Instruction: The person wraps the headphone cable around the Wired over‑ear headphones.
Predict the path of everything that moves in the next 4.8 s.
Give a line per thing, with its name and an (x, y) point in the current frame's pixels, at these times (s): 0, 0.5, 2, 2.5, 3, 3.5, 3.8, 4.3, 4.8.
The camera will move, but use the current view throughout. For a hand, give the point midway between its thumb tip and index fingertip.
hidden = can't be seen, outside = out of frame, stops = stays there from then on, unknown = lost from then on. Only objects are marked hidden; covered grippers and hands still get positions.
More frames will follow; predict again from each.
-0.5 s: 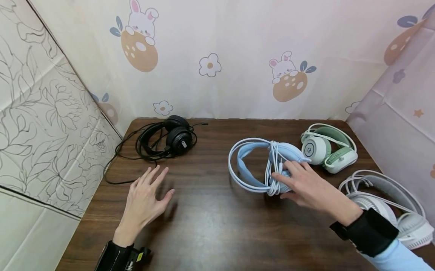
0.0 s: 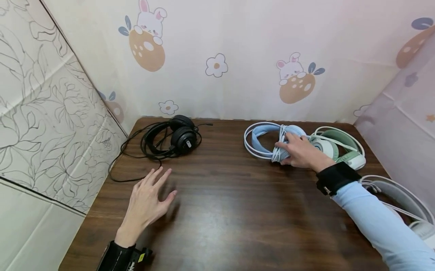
black wired headphones: (171, 137) (171, 137) (224, 170) (207, 172) (202, 167) (195, 167) (190, 170) (214, 189) (216, 196)
left hand: (179, 182) (178, 185) (186, 177) (182, 171) (164, 171) (157, 172) (153, 173) (179, 178) (192, 182)
right hand: (286, 155) (244, 140) (250, 184) (237, 185) (254, 155) (253, 160) (288, 156) (247, 181) (228, 186)

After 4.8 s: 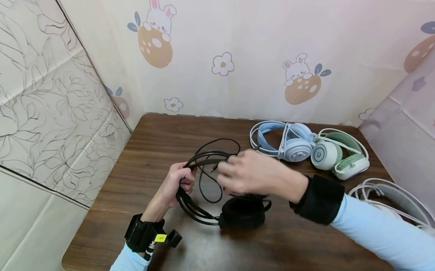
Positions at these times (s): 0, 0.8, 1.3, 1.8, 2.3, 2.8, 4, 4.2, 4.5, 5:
black wired headphones: (221, 193) (216, 172) (210, 154) (204, 155) (216, 172) (214, 180) (229, 202) (231, 205) (225, 189) (214, 164)
left hand: (196, 179) (180, 169) (176, 164) (169, 165) (187, 170) (186, 175) (196, 185) (194, 186) (187, 179) (182, 171)
right hand: (233, 184) (264, 155) (255, 184) (246, 203) (246, 196) (245, 182) (247, 153) (253, 147) (264, 146) (265, 161)

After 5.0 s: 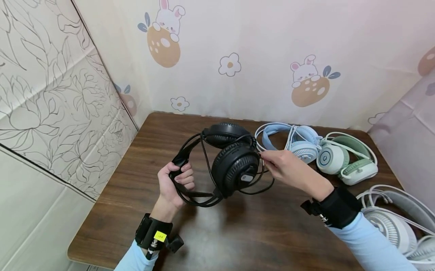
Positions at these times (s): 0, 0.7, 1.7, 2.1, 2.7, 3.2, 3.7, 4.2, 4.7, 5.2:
black wired headphones: (217, 164) (208, 152) (216, 170) (221, 180) (225, 194) (227, 200) (230, 212) (223, 189) (213, 167) (203, 156)
left hand: (185, 171) (179, 168) (183, 169) (192, 175) (195, 183) (197, 188) (200, 194) (187, 181) (180, 174) (173, 173)
right hand: (269, 163) (247, 197) (245, 199) (248, 201) (249, 194) (252, 177) (261, 157) (268, 151) (265, 163) (252, 195)

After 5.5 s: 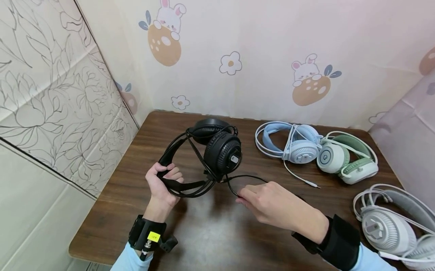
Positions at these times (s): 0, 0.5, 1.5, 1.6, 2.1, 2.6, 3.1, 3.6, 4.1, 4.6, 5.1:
black wired headphones: (205, 157) (208, 163) (229, 195) (232, 197) (238, 206) (233, 194) (222, 172) (216, 164) (207, 156) (204, 153) (205, 159)
left hand: (172, 171) (178, 169) (199, 183) (200, 186) (201, 191) (192, 182) (184, 176) (180, 174) (175, 172) (173, 172) (172, 172)
right hand: (248, 204) (248, 205) (250, 187) (251, 183) (256, 169) (270, 153) (273, 162) (266, 165) (262, 179) (246, 202) (246, 208)

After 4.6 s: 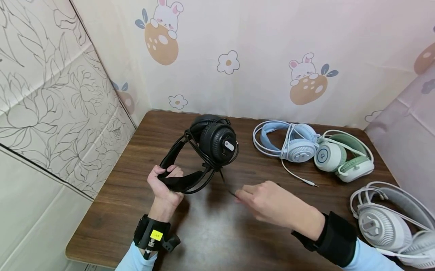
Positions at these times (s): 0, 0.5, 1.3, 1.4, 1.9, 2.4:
black wired headphones: (203, 153) (203, 159) (224, 192) (226, 194) (228, 197) (226, 194)
left hand: (171, 172) (170, 173) (192, 181) (193, 182) (192, 183) (190, 182)
right hand: (245, 201) (245, 208) (247, 207) (248, 203) (249, 184) (244, 183)

